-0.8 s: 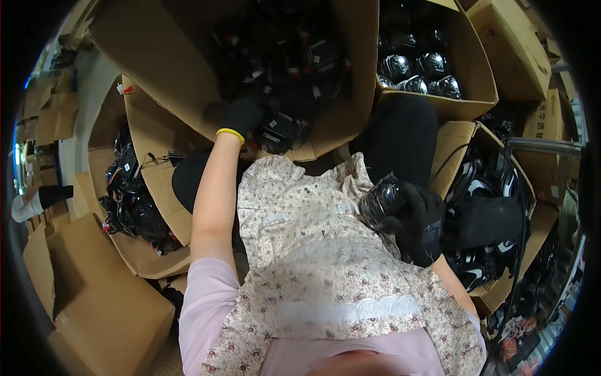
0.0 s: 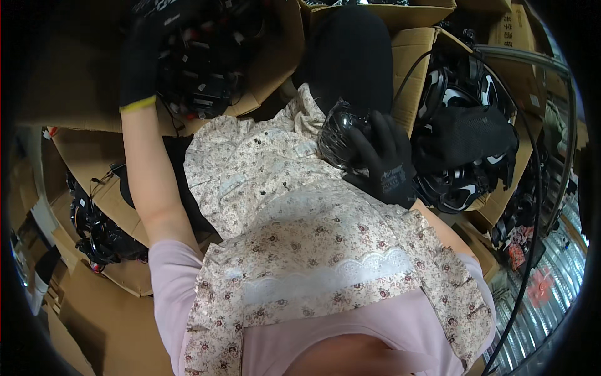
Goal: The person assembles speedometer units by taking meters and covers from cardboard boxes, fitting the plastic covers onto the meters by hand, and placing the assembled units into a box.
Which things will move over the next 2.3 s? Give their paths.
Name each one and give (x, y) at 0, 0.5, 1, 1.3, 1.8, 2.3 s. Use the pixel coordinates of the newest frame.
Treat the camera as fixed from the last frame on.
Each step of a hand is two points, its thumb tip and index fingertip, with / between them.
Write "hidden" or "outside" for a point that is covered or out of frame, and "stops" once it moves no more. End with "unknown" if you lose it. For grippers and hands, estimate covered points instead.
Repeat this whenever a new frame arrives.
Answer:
single clear plastic cover: hidden hidden hidden (390, 103) (385, 46) (297, 13)
left hand: (160, 32)/(158, 20) (268, 73)/(256, 51) (333, 103)/(344, 96) (343, 118)/(349, 101) (276, 70)/(257, 54) (250, 68)/(245, 62)
right hand: (353, 168)/(352, 126) (354, 160)/(356, 118) (343, 166)/(352, 118) (388, 131)/(412, 78) (375, 39)/(352, 11) (358, 18)/outside

